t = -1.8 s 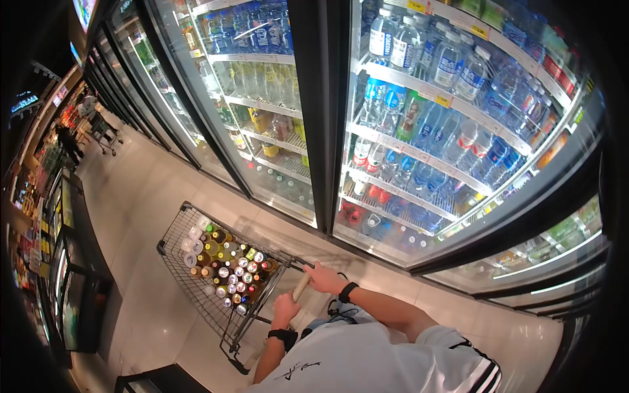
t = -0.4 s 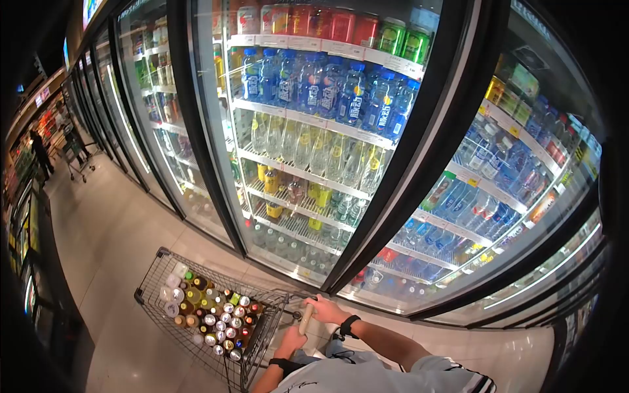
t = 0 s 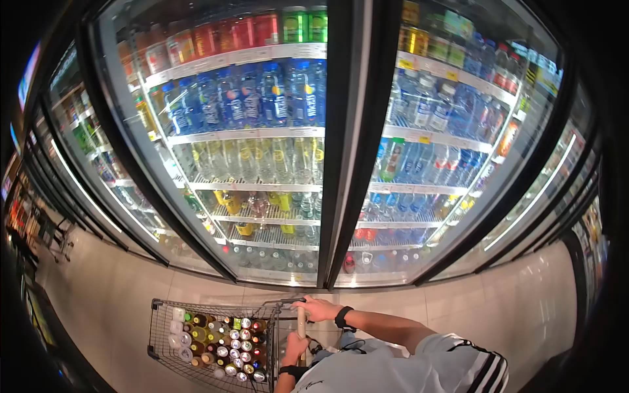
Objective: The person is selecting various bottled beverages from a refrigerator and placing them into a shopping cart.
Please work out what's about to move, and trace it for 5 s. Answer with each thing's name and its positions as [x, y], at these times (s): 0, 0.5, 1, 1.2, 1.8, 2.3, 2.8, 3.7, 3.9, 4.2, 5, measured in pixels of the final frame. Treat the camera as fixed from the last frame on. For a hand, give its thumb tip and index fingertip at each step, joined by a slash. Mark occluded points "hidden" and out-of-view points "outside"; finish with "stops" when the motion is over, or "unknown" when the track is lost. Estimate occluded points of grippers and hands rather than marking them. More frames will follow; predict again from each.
metal shopping cart: [222, 344] [231, 337] [234, 319] [232, 320] [219, 337] [228, 337] stops
glass refrigerator door with black frame: [437, 152] [437, 147] [438, 151] [439, 154] [451, 166] [483, 178] [519, 249] [527, 265] [528, 264] [517, 256] [444, 165]
clear water bottle with blue cone cap: [375, 158] [375, 158] [375, 158] [375, 158] [375, 158] [375, 158] [375, 158] [388, 157] [393, 167] [381, 210] [339, 303]
left hand: [308, 338]/[306, 335] [297, 335]/[297, 331] [291, 327]/[292, 327] [289, 326]/[292, 327] [293, 327]/[291, 326] [306, 301]/[293, 290] [384, 180]/[376, 172] [400, 154]/[388, 140] [406, 165]/[398, 150] [379, 191]/[361, 178] [305, 266]/[342, 261]
right hand: [309, 315]/[295, 302] [345, 249]/[349, 235] [348, 229]/[357, 218] [349, 226]/[358, 217] [352, 242]/[357, 238] [370, 299]/[373, 293] [409, 354]/[415, 344] [434, 365]/[438, 361] [428, 366]/[434, 360] [408, 358]/[412, 349] [349, 232]/[355, 227]

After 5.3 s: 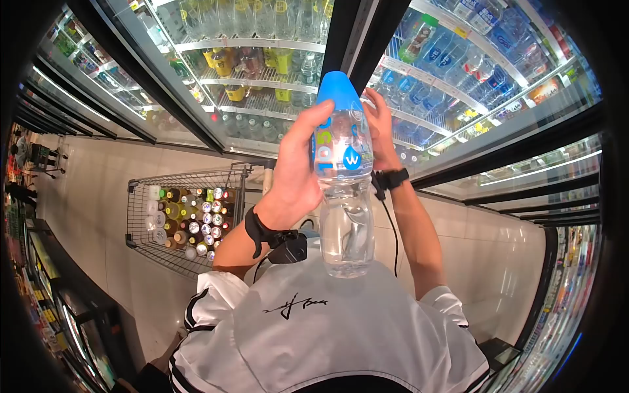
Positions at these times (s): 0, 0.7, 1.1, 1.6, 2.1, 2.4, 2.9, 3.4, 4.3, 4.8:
glass refrigerator door with black frame: [472, 64] [472, 92] stops
clear water bottle with blue cone cap: [344, 172] [408, 176] [390, 170] [397, 182] [400, 189] [399, 193] [403, 200] [407, 207] [407, 212] [408, 212]
left hand: [318, 97]/[358, 106] [417, 151]/[437, 147] [409, 148]/[406, 130] [402, 143]/[419, 146] [426, 203]/[426, 160] [427, 214]/[422, 161] [429, 236]/[423, 162] [413, 210]/[413, 163] [402, 191]/[412, 164] [407, 195]/[412, 165]
right hand: [357, 99]/[364, 88] [443, 212]/[386, 201] [411, 210]/[383, 187] [420, 229]/[375, 206] [417, 244]/[372, 217] [406, 251]/[370, 214] [410, 262]/[369, 213] [416, 268]/[369, 238] [420, 273]/[369, 246] [421, 272]/[369, 243]

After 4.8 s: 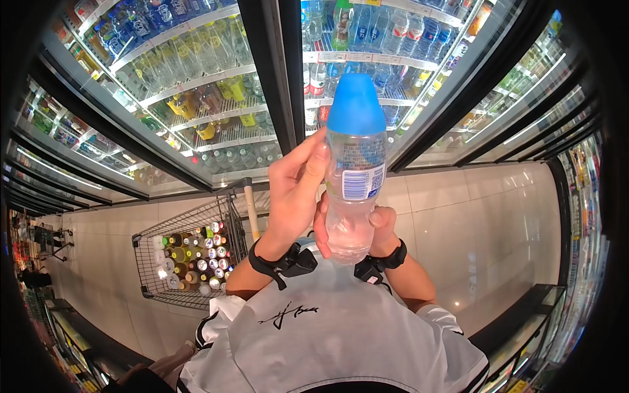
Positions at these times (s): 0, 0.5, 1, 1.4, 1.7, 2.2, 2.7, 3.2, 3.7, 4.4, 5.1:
clear water bottle with blue cone cap: [355, 169] [352, 162] [357, 159] [362, 158] [373, 157] [384, 155] [400, 161] [428, 173] [467, 198] [496, 213] [488, 204]
left hand: [320, 143]/[329, 121] [339, 152]/[333, 114] [341, 144]/[354, 124] [343, 141]/[356, 130] [351, 141]/[355, 117] [351, 128]/[370, 120] [373, 137]/[389, 128] [423, 150]/[417, 131] [467, 178]/[464, 172] [502, 188]/[495, 183] [490, 177]/[483, 165]
right hand: [378, 216]/[319, 205] [375, 208]/[319, 201] [379, 205]/[325, 195] [381, 205]/[332, 186] [393, 202]/[340, 191] [401, 200]/[349, 186] [419, 202]/[364, 192] [439, 215]/[392, 195] [468, 234]/[435, 210] [489, 246]/[464, 215] [487, 235]/[455, 211]

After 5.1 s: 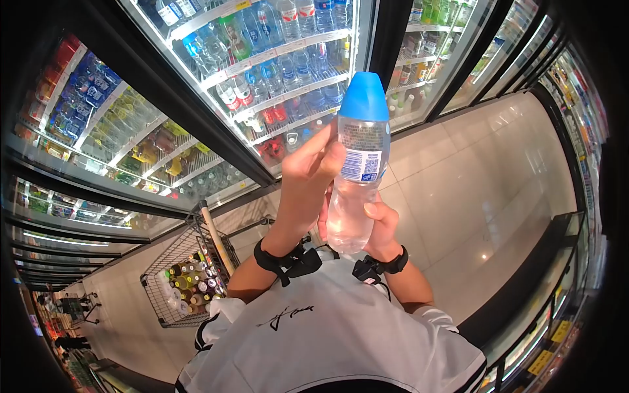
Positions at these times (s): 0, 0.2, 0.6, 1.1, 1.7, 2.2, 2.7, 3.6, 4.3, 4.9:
clear water bottle with blue cone cap: [360, 162] [330, 158] [258, 141] [220, 134] [205, 121] [274, 64] [293, 55] [261, 72] [237, 94] [225, 104]
left hand: [326, 132]/[341, 118] [302, 135]/[321, 118] [234, 131]/[252, 110] [191, 123]/[230, 108] [186, 109]/[210, 89] [261, 43]/[275, 46] [297, 43]/[276, 36] [219, 61]/[253, 50] [208, 87]/[219, 74] [191, 99]/[208, 85]
right hand: [370, 202]/[325, 183] [341, 201]/[303, 179] [251, 192]/[272, 150] [230, 186]/[245, 134] [228, 172]/[241, 126] [291, 116]/[300, 66] [337, 81]/[337, 45] [296, 101]/[277, 90] [272, 117]/[251, 107] [256, 129]/[238, 118]

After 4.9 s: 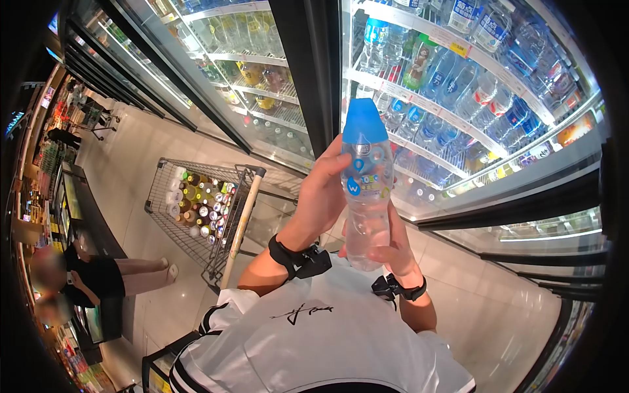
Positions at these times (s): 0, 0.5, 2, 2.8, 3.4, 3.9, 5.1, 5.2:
clear water bottle with blue cone cap: [368, 183] [372, 183] [372, 183] [373, 189] [367, 189] [365, 185] [363, 190] [359, 192]
left hand: [341, 149]/[370, 133] [357, 154]/[379, 133] [362, 151]/[382, 134] [363, 159]/[385, 138] [357, 157]/[379, 138] [355, 152]/[378, 137] [359, 158]/[383, 143] [355, 161]/[380, 145]
right hand: [369, 248]/[364, 193] [362, 246]/[359, 193] [360, 244]/[358, 194] [353, 249]/[358, 196] [345, 246]/[354, 195] [340, 244]/[354, 192] [335, 244]/[356, 194] [329, 246]/[352, 196]

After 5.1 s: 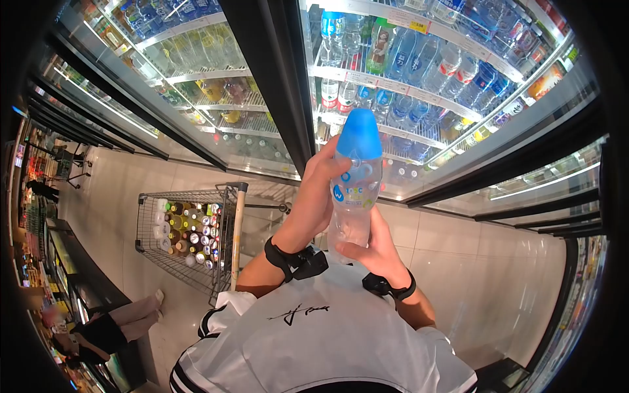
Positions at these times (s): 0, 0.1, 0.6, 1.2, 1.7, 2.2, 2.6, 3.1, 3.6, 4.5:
clear water bottle with blue cone cap: [355, 185] [351, 188] [317, 219] [319, 252] [366, 258] [355, 244] [357, 248] [353, 247] [345, 242] [321, 231]
left hand: [347, 155]/[365, 134] [344, 159]/[362, 137] [320, 206]/[336, 177] [304, 238]/[362, 216] [349, 248]/[378, 201] [361, 265]/[372, 208] [343, 227]/[369, 197] [346, 232]/[362, 200] [323, 232]/[341, 190] [303, 225]/[323, 186]
right hand: [339, 244]/[347, 189] [334, 247]/[344, 192] [296, 267]/[317, 226] [329, 307]/[289, 263] [361, 287]/[332, 262] [340, 279]/[325, 253] [353, 287]/[318, 261] [359, 284]/[316, 262] [333, 289]/[325, 249] [307, 266]/[309, 233]

